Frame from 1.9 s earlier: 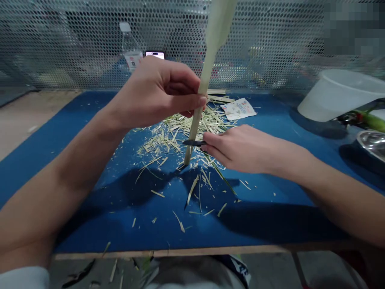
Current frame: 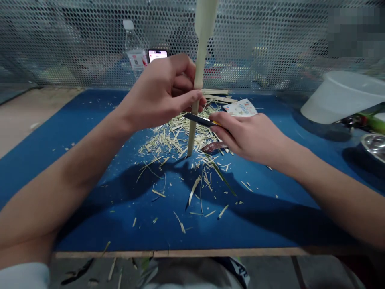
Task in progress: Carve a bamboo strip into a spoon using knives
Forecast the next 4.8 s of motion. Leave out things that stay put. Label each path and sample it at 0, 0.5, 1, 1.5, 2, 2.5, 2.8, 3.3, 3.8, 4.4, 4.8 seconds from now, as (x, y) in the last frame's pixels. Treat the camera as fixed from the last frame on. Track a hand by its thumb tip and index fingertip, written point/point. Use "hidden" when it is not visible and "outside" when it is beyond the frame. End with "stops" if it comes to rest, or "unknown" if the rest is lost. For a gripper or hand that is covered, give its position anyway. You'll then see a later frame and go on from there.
pale bamboo spoon blank: (199, 74) (199, 79) (199, 80) (198, 82) (195, 80) (201, 79) (195, 81) (197, 78) (198, 79) stops
yellow and black utility knife: (212, 124) (209, 134) (205, 149) (209, 135) (208, 141) (204, 154) (207, 153) (215, 132) (213, 135) (212, 138) (206, 150)
right hand: (215, 129)/(214, 122) (209, 138)/(215, 138) (205, 152)/(211, 150) (208, 139)/(214, 137) (206, 144)/(212, 140) (204, 158)/(210, 156) (211, 157)/(208, 152) (217, 138)/(218, 135) (214, 140)/(216, 138) (213, 142)/(218, 144) (207, 155)/(213, 153)

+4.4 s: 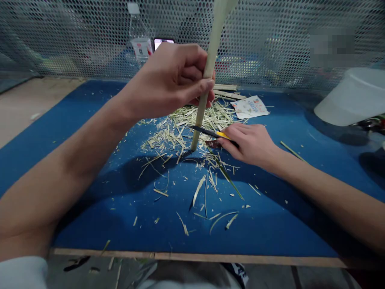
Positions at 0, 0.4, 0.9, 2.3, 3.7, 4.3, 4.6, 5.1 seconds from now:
pale bamboo spoon blank: (209, 69) (210, 67) (208, 69) (198, 69) (182, 110) stops
yellow and black utility knife: (220, 136) (212, 148) (217, 139) (211, 136) (196, 133) (197, 138) (197, 143) (199, 149)
left hand: (217, 93)/(214, 87) (216, 93)/(214, 88) (216, 90)/(216, 86) (214, 84)/(212, 82) (187, 95)/(182, 101) stops
right hand: (221, 139)/(226, 142) (213, 153)/(219, 151) (218, 144)/(222, 144) (213, 140)/(210, 136) (194, 135)/(189, 129) (196, 140)/(189, 135) (196, 146)/(191, 143) (198, 153)/(192, 150)

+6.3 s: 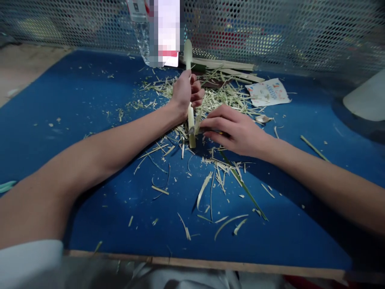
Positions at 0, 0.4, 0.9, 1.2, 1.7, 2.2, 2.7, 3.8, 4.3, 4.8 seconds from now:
yellow and black utility knife: (208, 130) (211, 127) (211, 123) (213, 119) (209, 124) (210, 124) (209, 127) (209, 138) (211, 134) (210, 145)
right hand: (209, 136)/(198, 130) (208, 131)/(199, 121) (207, 128)/(199, 118) (216, 118)/(201, 117) (210, 132)/(195, 121) (210, 128)/(200, 118) (209, 131)/(198, 122) (212, 141)/(201, 134) (212, 138)/(201, 130) (211, 148)/(199, 141)

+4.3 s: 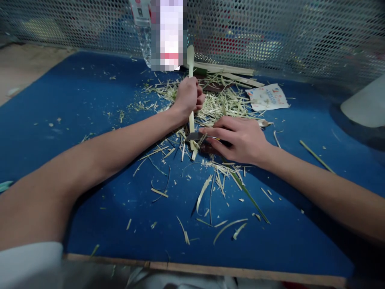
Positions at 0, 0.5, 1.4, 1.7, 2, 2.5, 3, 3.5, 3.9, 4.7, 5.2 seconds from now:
yellow and black utility knife: (211, 137) (210, 148) (213, 132) (213, 131) (213, 135) (213, 134) (213, 142) (214, 139) (214, 143) stops
right hand: (213, 141)/(202, 133) (212, 151)/(200, 144) (212, 136)/(204, 127) (214, 136)/(204, 127) (213, 140)/(204, 131) (213, 139)/(205, 129) (212, 147)/(202, 138) (212, 143)/(204, 134) (211, 148)/(201, 140) stops

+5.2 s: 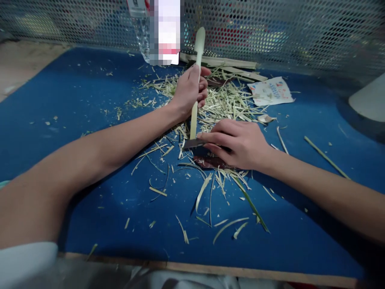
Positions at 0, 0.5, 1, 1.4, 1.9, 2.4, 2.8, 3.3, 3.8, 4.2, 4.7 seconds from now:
pale bamboo spoon blank: (196, 87) (197, 87) (196, 88) (193, 89) (192, 91) (192, 92) (192, 91) (192, 92) (193, 93) stops
yellow and black utility knife: (211, 142) (214, 136) (213, 138) (215, 129) (214, 124) (214, 129) (209, 147) (214, 131) (213, 141) (212, 144) (213, 146)
left hand: (204, 62)/(208, 72) (202, 64)/(209, 73) (201, 64)/(205, 72) (202, 68)/(198, 76) (193, 60)/(194, 79) (195, 58)/(194, 81) (196, 55)/(193, 80) (197, 56)/(194, 82) (199, 61)/(196, 84) (199, 61)/(196, 84) (197, 64)/(196, 84)
right hand: (211, 146)/(200, 137) (212, 139)/(202, 131) (211, 142)/(201, 132) (215, 133)/(206, 123) (216, 128)/(206, 117) (215, 134)/(205, 124) (211, 151)/(200, 144) (213, 135)/(203, 125) (215, 143)/(203, 136) (215, 147)/(202, 141) (213, 150)/(201, 143)

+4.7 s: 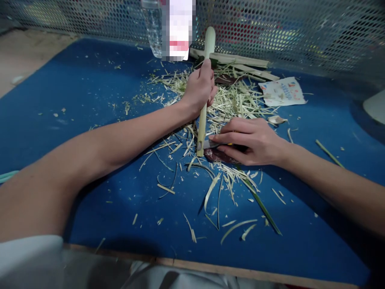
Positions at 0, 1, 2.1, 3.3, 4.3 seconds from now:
pale bamboo spoon blank: (205, 92) (205, 90) (204, 88) (206, 88) (218, 99)
yellow and black utility knife: (223, 144) (223, 119) (223, 137) (224, 137) (236, 127)
left hand: (211, 59)/(209, 80) (215, 55)/(209, 77) (213, 54)/(210, 77) (214, 53)/(210, 77) (236, 64)/(237, 85)
right hand: (223, 149)/(211, 142) (224, 126)/(215, 113) (221, 143)/(211, 135) (222, 142)/(212, 133) (234, 127)/(224, 113)

